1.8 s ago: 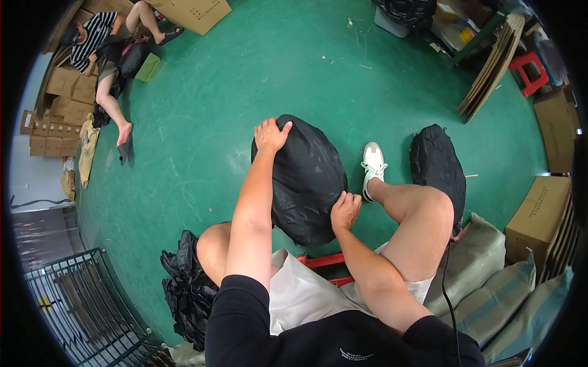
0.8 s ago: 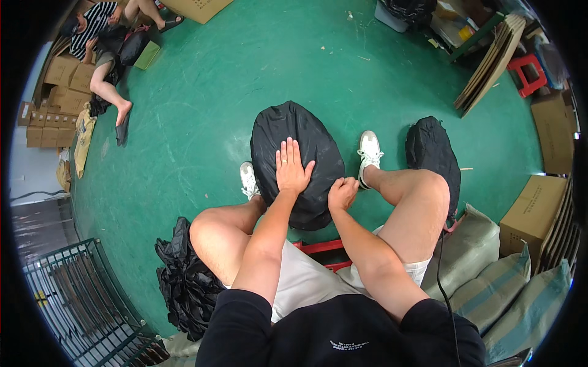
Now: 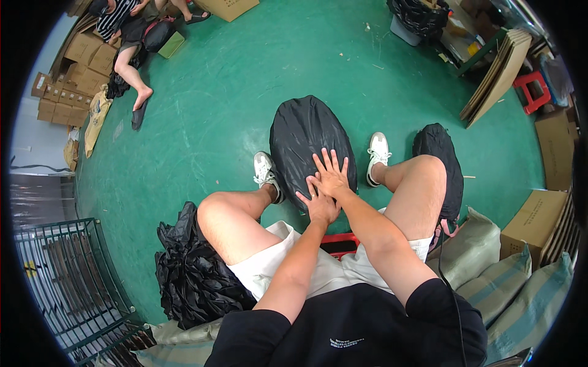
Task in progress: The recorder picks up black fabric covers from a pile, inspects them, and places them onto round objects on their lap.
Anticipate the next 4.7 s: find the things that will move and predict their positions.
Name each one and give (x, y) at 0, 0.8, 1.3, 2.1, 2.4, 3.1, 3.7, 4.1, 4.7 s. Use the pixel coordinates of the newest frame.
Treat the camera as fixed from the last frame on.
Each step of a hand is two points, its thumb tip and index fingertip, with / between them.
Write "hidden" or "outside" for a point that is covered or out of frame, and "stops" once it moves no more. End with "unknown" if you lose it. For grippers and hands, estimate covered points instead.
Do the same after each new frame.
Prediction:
left hand: (340, 199)/(326, 178) (342, 220)/(329, 187) (341, 221)/(326, 185) (341, 217)/(324, 181) (340, 216)/(324, 181) unknown

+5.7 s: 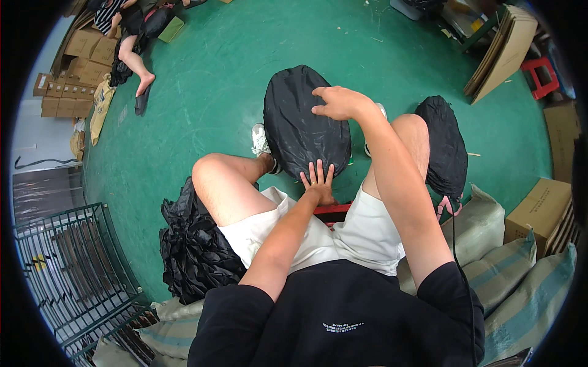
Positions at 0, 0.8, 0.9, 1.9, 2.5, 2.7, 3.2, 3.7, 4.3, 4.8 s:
black fabric cover: hidden hidden hidden (191, 201) (191, 201) (191, 201) (193, 200) (156, 143) (319, 69) (347, 63)
right hand: (316, 111)/(317, 93) (316, 113)/(317, 95) (316, 113)/(317, 95) (309, 118)/(308, 101) (340, 121)/(341, 107) (341, 123)/(342, 109) (329, 121)/(329, 105) (316, 116)/(313, 98) (325, 57)/(313, 50) (382, 29)/(350, 24)

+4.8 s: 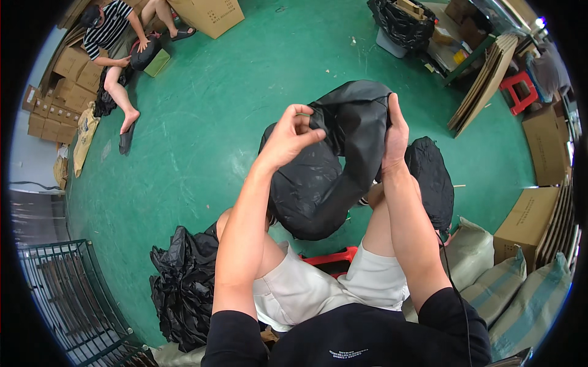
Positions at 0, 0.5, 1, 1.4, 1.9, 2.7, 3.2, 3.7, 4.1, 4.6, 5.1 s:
black fabric cover: (358, 133) (321, 143) (299, 121) (301, 141) (320, 138) (258, 132) (304, 180) (291, 178) (311, 148) (323, 150) (311, 149)
left hand: (322, 127)/(316, 119) (259, 109)/(259, 108) (234, 98)/(239, 100) (249, 97)/(259, 99) (285, 124)/(279, 116) (250, 116)/(257, 103) (307, 149)/(301, 148) (293, 137)/(291, 142) (277, 124)/(287, 122) (295, 131)/(295, 120) (244, 111)/(274, 114)
right hand: (394, 96)/(363, 91) (382, 125)/(364, 109) (355, 116)/(359, 110) (346, 121)/(348, 120) (365, 110)/(361, 110) (309, 198)/(309, 188) (330, 173)/(312, 174) (305, 173)/(291, 178) (348, 128)/(343, 115) (351, 139)/(347, 120) (357, 126)/(353, 117)

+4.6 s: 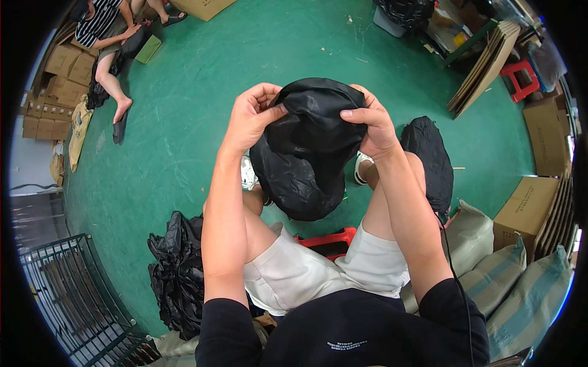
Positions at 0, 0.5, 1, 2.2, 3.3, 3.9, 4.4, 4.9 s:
black fabric cover: (315, 124) (303, 123) (323, 118) (329, 100) (305, 124) (320, 118) (343, 120) (321, 152)
left hand: (286, 105)/(286, 94) (231, 86)/(263, 88) (255, 118)/(275, 89) (247, 110)/(241, 68) (260, 106)/(258, 96) (248, 105)/(262, 94) (289, 131)/(302, 121) (255, 145)/(293, 123)
right hand: (346, 112)/(341, 92) (352, 98)/(348, 89) (388, 78)/(380, 71) (407, 81)/(390, 71) (360, 79)/(338, 82) (392, 75)/(380, 71) (389, 83)/(367, 67) (363, 100)/(345, 98)

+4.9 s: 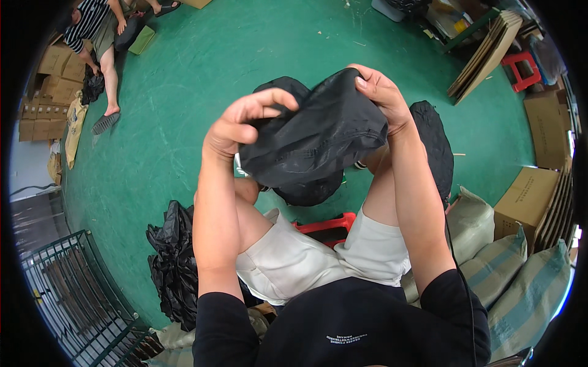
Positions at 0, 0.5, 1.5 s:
black fabric cover: (317, 133) (302, 107) (277, 87)
left hand: (247, 126)/(287, 103) (206, 81)/(221, 50) (200, 76)/(213, 63)
right hand: (361, 78)/(342, 76) (395, 82)/(366, 67) (340, 70)/(322, 63)

